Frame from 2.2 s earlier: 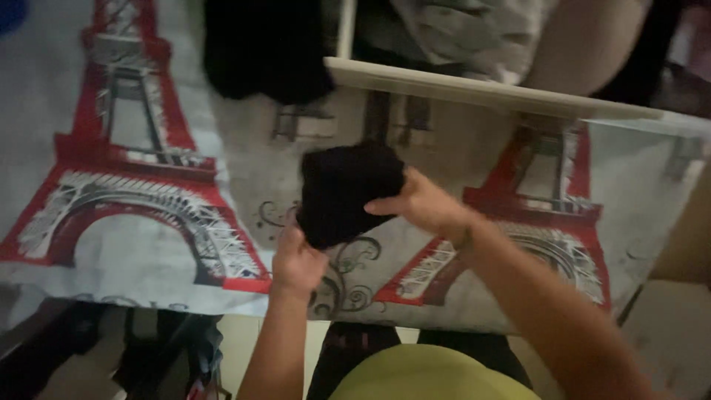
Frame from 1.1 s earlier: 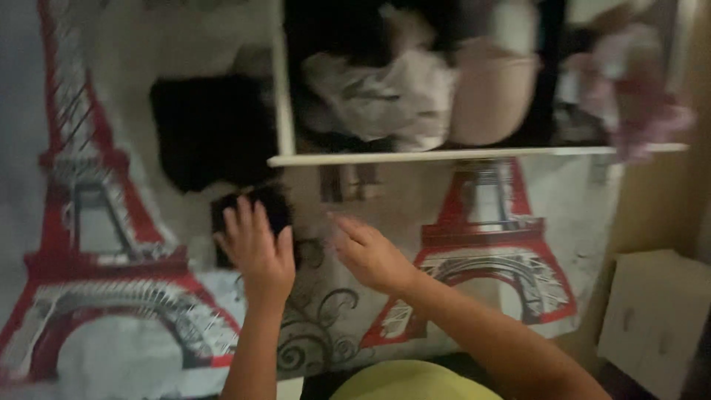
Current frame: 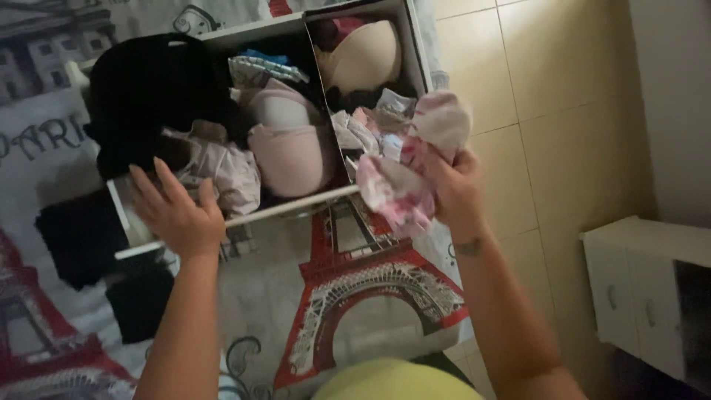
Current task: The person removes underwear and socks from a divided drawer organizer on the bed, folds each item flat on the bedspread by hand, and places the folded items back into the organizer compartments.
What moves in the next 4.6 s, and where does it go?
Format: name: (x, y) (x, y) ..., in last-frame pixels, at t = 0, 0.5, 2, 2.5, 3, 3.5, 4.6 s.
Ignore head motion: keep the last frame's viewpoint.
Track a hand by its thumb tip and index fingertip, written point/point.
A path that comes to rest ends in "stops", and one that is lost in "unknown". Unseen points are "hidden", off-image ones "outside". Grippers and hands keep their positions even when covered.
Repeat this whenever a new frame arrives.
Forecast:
pink cartoon sock: (394, 198) (326, 320) outside outside outside outside (313, 277)
pink cartoon sock: (439, 128) (367, 228) (297, 235) stops
left hand: (206, 183)/(157, 161) (289, 306)/(289, 299) outside outside outside outside (278, 285)/(278, 279)
right hand: (424, 149)/(420, 139) (362, 240)/(354, 240) outside outside outside outside (344, 281)/(340, 259)

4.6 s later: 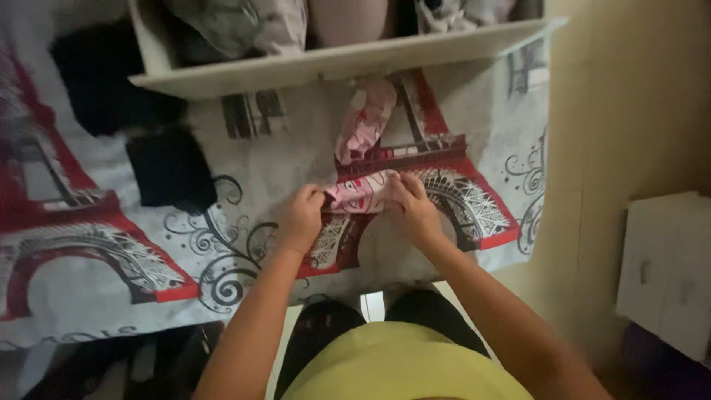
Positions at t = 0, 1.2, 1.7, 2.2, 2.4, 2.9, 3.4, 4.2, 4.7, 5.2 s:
pink cartoon sock: (361, 192) (368, 195) (368, 195) (368, 195) (368, 195) (364, 210) (361, 208) (364, 195) (370, 196) (389, 205)
pink cartoon sock: (366, 120) (367, 120) (356, 134) (367, 143) (370, 154) (366, 189) (368, 189) (370, 184) (379, 186) (402, 202)
left hand: (320, 198)/(319, 192) (339, 153)/(329, 146) (318, 169)/(328, 150) (313, 166)/(311, 156) (318, 180)/(322, 165) (324, 211)/(319, 202) (343, 215)/(341, 206) (359, 215)/(366, 198) (355, 223)/(377, 194) (389, 223)/(390, 199)
right hand: (392, 204)/(393, 178) (383, 119)/(386, 108) (384, 132)/(385, 116) (418, 140)/(416, 137) (415, 164)/(416, 153) (392, 201)/(398, 177) (390, 204)/(400, 184) (385, 225)/(379, 211) (395, 212)/(403, 200) (403, 212)/(402, 194)

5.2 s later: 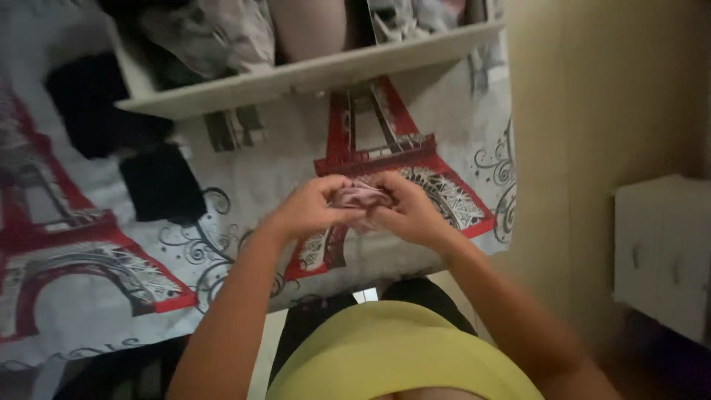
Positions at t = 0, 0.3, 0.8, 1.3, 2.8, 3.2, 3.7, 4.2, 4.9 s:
pink cartoon sock: (359, 203) (349, 236) (296, 332) (282, 369) outside (258, 376) (214, 310) (215, 350) (257, 219)
pink cartoon sock: (359, 200) (348, 225) (295, 326) (281, 364) outside (242, 359) (211, 297) (217, 347) (257, 218)
left hand: (359, 221)/(359, 198) (331, 225)/(329, 217) (218, 313)/(237, 279) (239, 329)/(256, 293) outside outside (131, 321)/(97, 325) (112, 345)/(93, 360) (229, 210)/(227, 194)
right hand: (373, 210)/(371, 192) (380, 220)/(362, 189) (341, 242)/(320, 237) (314, 307)/(295, 291) outside (339, 347)/(382, 382) (281, 297)/(283, 279) (290, 286)/(303, 298) (286, 192)/(288, 179)

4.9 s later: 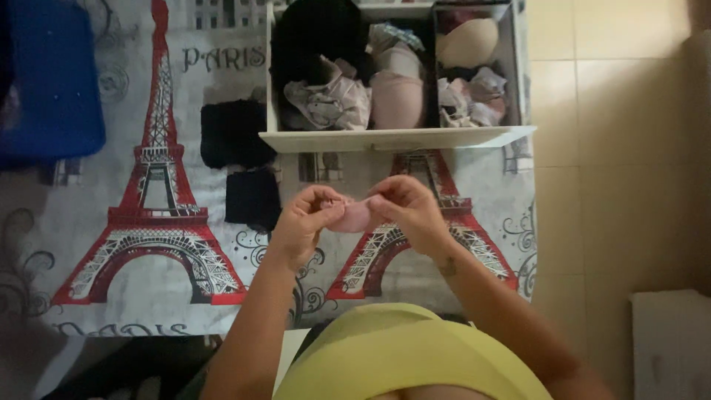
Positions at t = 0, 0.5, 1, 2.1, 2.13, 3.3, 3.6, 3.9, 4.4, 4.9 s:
pink cartoon sock: (354, 216) (324, 157) (304, 156) stops
pink cartoon sock: (354, 216) (324, 157) (304, 156) stops
lavender panties with pink lace waistband: (487, 96) (487, 96) (487, 96) (511, 55) (516, 52) (356, 226) (350, 234) (342, 236) (332, 235) (348, 206)
left hand: (338, 207)/(337, 198) (314, 182)/(307, 173) (318, 170)/(314, 163) (368, 103)/(359, 86) (373, 105)/(363, 87) (334, 264)/(339, 257) (352, 284)/(352, 273) (316, 266)/(307, 260) (318, 238)/(316, 237) (344, 191)/(345, 172)
right hand: (377, 201)/(380, 193) (338, 162)/(341, 153) (343, 159)/(341, 152) (538, 62)/(531, 59) (547, 58)/(539, 53) (411, 262)/(399, 256) (392, 246)/(390, 244) (392, 237)/(380, 229) (379, 236)/(363, 228) (368, 203)/(357, 200)

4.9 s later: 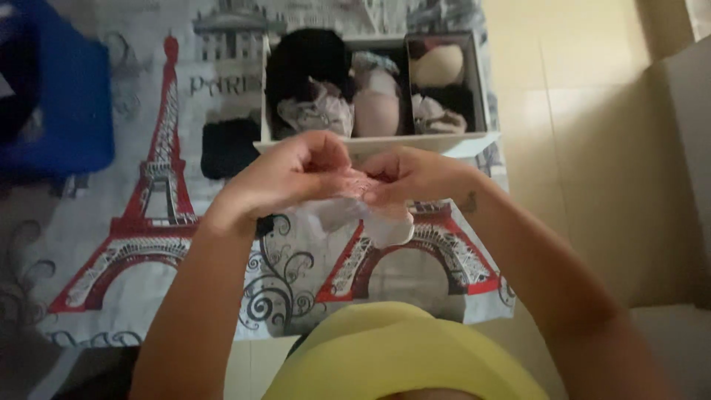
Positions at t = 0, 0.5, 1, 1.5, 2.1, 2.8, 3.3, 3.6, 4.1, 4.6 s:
lavender panties with pink lace waistband: (350, 202) (359, 158) (333, 142) (328, 117) (346, 88) (378, 245) (374, 246) (376, 245) (370, 237) (400, 230)
left hand: (346, 186)/(346, 170) (316, 120)/(309, 118) (224, 155)/(219, 129) (175, 102)/(200, 88) (206, 91)/(198, 70) (263, 242)/(261, 243) (304, 235)/(306, 228) (306, 240)/(309, 224) (300, 255)/(308, 235) (371, 255)/(377, 233)
right hand: (369, 201)/(358, 200) (412, 160)/(412, 143) (468, 130)/(459, 114) (451, 125)/(450, 120) (495, 89)/(507, 76) (488, 226)/(496, 202) (441, 227)/(441, 216) (396, 317)/(379, 300) (380, 224)/(376, 210) (385, 246)/(384, 226)

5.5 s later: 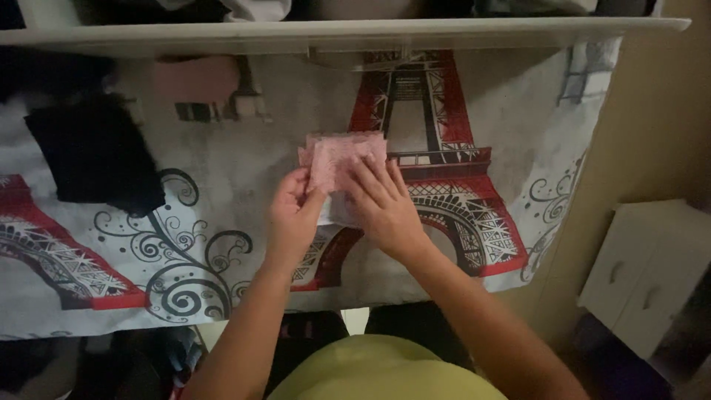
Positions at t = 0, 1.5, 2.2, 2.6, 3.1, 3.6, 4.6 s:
lavender panties with pink lace waistband: (342, 176) (21, 17) (21, 24) stops
left hand: (322, 189)/(316, 171) outside outside outside (317, 0)/outside (340, 42)/outside (209, 351)/(205, 307)
right hand: (358, 203)/(348, 175) (276, 123)/(276, 139) (293, 139)/(292, 147) (284, 148)/(288, 149) outside unknown

